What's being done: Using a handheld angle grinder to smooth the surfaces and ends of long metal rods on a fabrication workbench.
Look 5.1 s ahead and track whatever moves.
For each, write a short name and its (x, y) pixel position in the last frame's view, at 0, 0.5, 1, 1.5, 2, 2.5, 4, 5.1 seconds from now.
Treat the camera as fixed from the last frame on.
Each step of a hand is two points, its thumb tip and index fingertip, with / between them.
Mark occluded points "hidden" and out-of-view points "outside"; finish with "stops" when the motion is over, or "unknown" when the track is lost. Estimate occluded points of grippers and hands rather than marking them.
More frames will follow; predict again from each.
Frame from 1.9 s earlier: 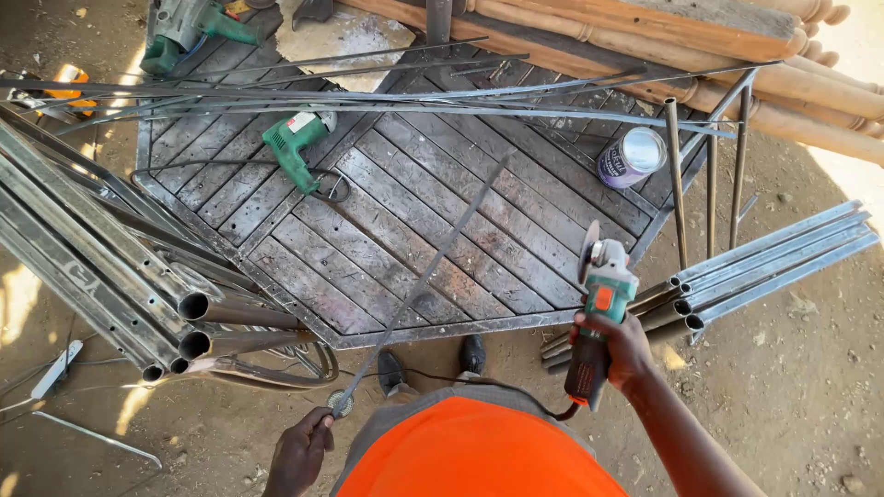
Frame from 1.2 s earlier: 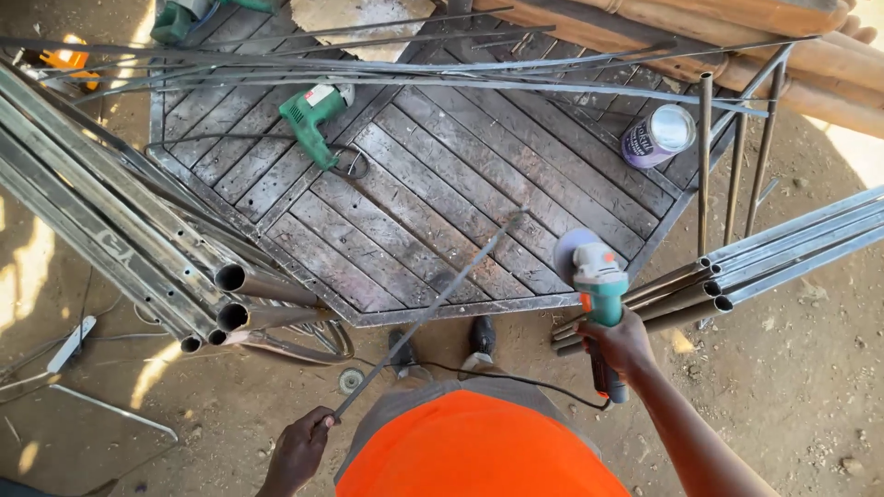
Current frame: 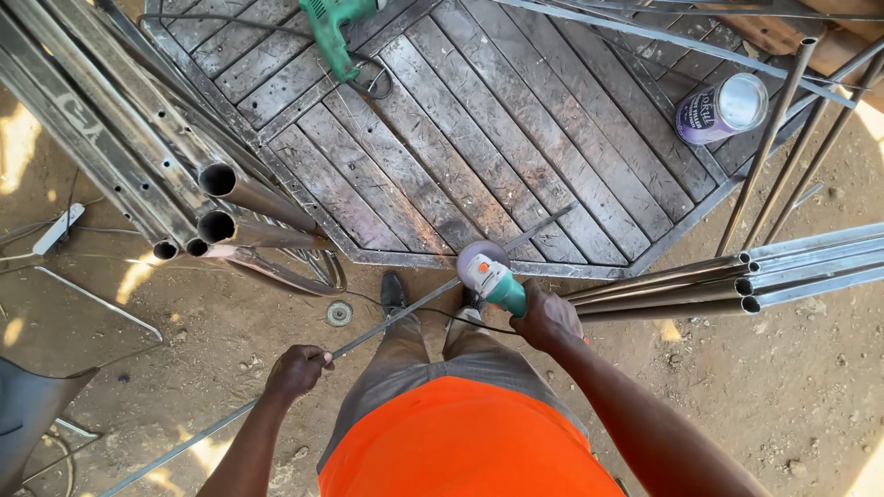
teal angle grinder: (500, 286) (568, 247) (594, 222) (534, 258) (591, 229) (531, 257) (603, 223) (600, 222)
left hand: (328, 359)/(332, 368) (324, 359)/(327, 370) (325, 357)/(326, 371) (326, 355)/(326, 371) (324, 359)/(325, 374) (324, 359)/(324, 376) (322, 364)/(323, 382) (324, 368)/(326, 384)
right hand: (511, 322)/(525, 298) (570, 281)/(587, 268) (591, 255)/(612, 246) (543, 292)/(560, 266) (592, 262)/(612, 244) (544, 288)/(557, 266) (603, 255)/(621, 245) (599, 254)/(619, 243)

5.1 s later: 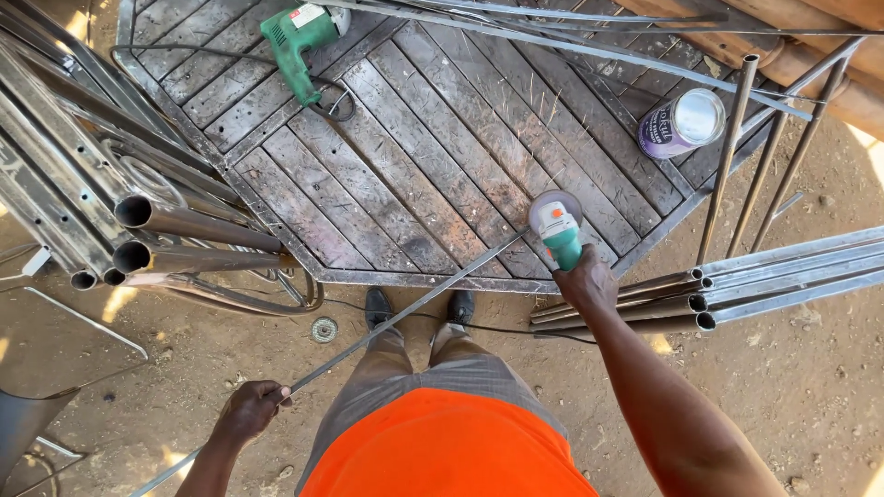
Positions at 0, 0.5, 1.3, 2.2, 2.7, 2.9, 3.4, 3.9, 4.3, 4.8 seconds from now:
teal angle grinder: (561, 239) (543, 252) (443, 315) (388, 344) (394, 338) (368, 349) (401, 333) (429, 316) (423, 319) (418, 312)
long thin metal rod: (331, 362) (329, 365) (312, 367) (299, 364) (295, 361) stops
left hand: (287, 388)/(290, 405) (290, 386)/(292, 402) (287, 382)/(291, 393) (281, 374)/(286, 388) (279, 369)/(283, 383) (276, 367)/(280, 383) stops
right hand: (560, 271)/(580, 259) (540, 286)/(561, 274) (459, 351)/(468, 331) (401, 378)/(414, 351) (406, 376)/(419, 352) (380, 386)/(395, 360) (407, 376)/(424, 351) (431, 354)/(450, 335) (431, 355)/(448, 334) (424, 350)/(441, 331)

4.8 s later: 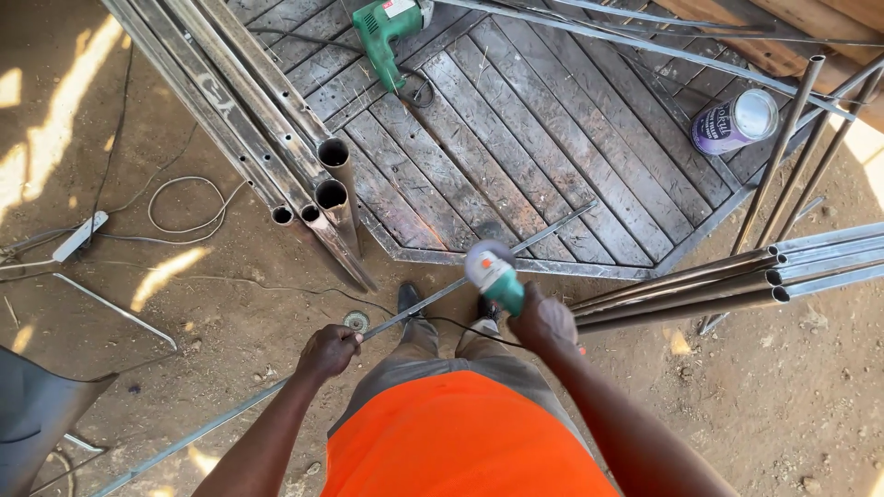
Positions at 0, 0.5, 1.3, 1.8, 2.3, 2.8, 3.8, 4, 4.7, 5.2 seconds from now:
teal angle grinder: (501, 286) (507, 278) (520, 279) (521, 275) (515, 285) (478, 318) (516, 307) (521, 304) (536, 296) (531, 304)
right hand: (510, 322)/(523, 304) (517, 314)/(530, 298) (530, 313)/(542, 297) (535, 309)/(546, 287) (518, 325)/(526, 301) (480, 356)/(480, 333) (513, 342)/(512, 322) (515, 336)/(516, 322) (522, 330)/(531, 318) (517, 339)/(525, 320)

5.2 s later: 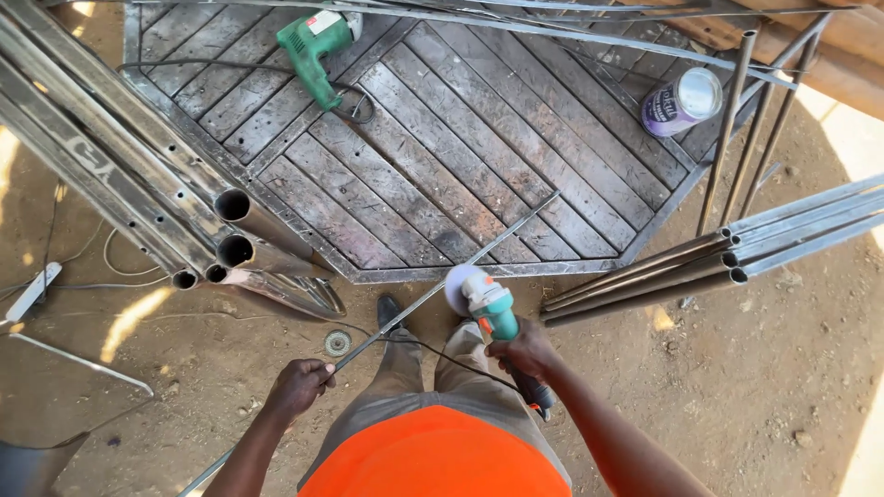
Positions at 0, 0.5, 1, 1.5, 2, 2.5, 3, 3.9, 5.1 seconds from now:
teal angle grinder: (497, 315) (487, 327) (487, 322) (491, 312) (496, 303) (551, 268) (529, 278) (527, 254) (594, 209)
long thin metal rod: (358, 351) (353, 350) (355, 349) (358, 351) (361, 352) (371, 350) (376, 352) stops
right hand: (486, 352)/(494, 330) (476, 364)/(480, 348) (477, 360)/(483, 346) (476, 349)/(481, 332) (484, 338)/(489, 325) (533, 296)/(539, 295) (516, 313)/(520, 303) (538, 284)/(552, 260) (595, 239)/(611, 229)

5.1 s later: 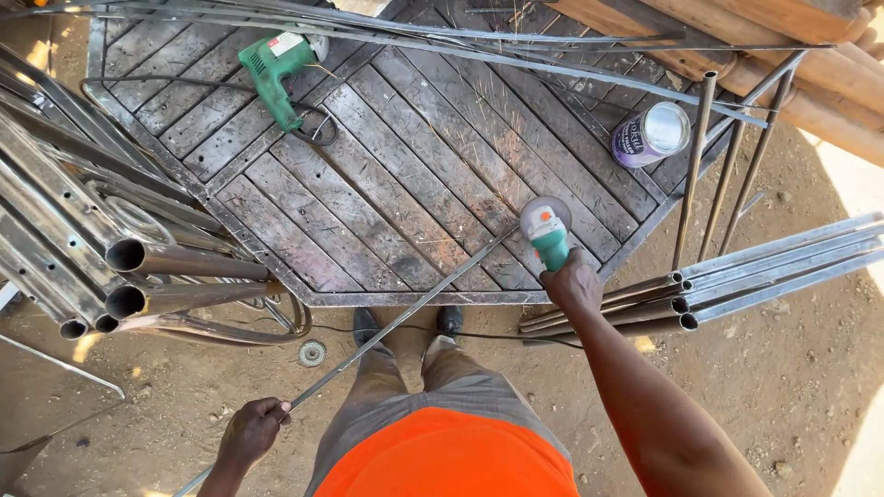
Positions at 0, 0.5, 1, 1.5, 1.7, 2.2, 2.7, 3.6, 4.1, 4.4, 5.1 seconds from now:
teal angle grinder: (550, 243) (550, 237) (522, 263) (554, 261) (559, 260) (556, 259) (555, 260) (552, 257) (545, 262) (546, 264) (516, 289)
left hand: (287, 402)/(289, 426) (286, 406)/(289, 424) (295, 408)/(297, 427) (300, 411)/(303, 424) stops
right hand: (548, 273)/(567, 264) (546, 271)/(566, 260) (518, 297)/(537, 278) (535, 287)/(548, 282) (540, 288)/(556, 284) (539, 289)/(555, 285) (538, 291)/(553, 284) (536, 288)/(550, 281) (529, 293)/(540, 290) (529, 296)/(540, 293) (511, 326)/(519, 310)

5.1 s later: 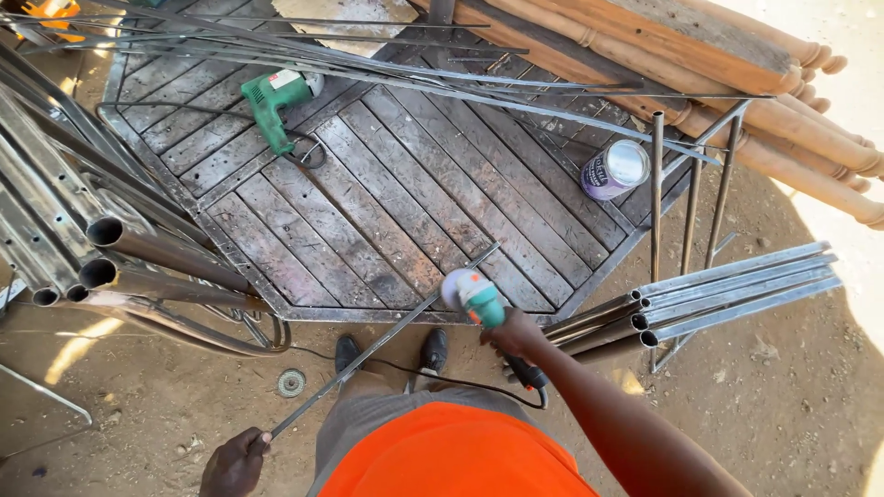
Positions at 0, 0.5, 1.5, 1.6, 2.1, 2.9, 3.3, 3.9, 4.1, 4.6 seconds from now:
teal angle grinder: (486, 308) (528, 265) (373, 363) (397, 346) (386, 351) (513, 347) (536, 348) (546, 335) (538, 325) (503, 303)
long thin metal rod: (305, 406) (304, 405) (290, 408) (293, 408) (313, 388) (405, 284) (454, 242) (450, 239) (425, 261) (386, 286)
left hand: (268, 431)/(270, 447) (261, 434)/(258, 453) (258, 422)/(256, 440) (262, 422)/(262, 439) (284, 400)/(283, 419) (394, 283)/(395, 288) (457, 234)/(450, 243) (475, 212)/(471, 205) (433, 263)/(428, 260) (311, 347)/(307, 340)
right hand: (480, 343)/(489, 329) (517, 298)/(543, 280) (400, 386)/(396, 358) (415, 375)/(416, 334) (407, 381)/(412, 345) (494, 375)/(516, 363) (519, 371)/(536, 364) (528, 357)/(544, 351) (520, 350)/(537, 336) (486, 332)/(504, 324)

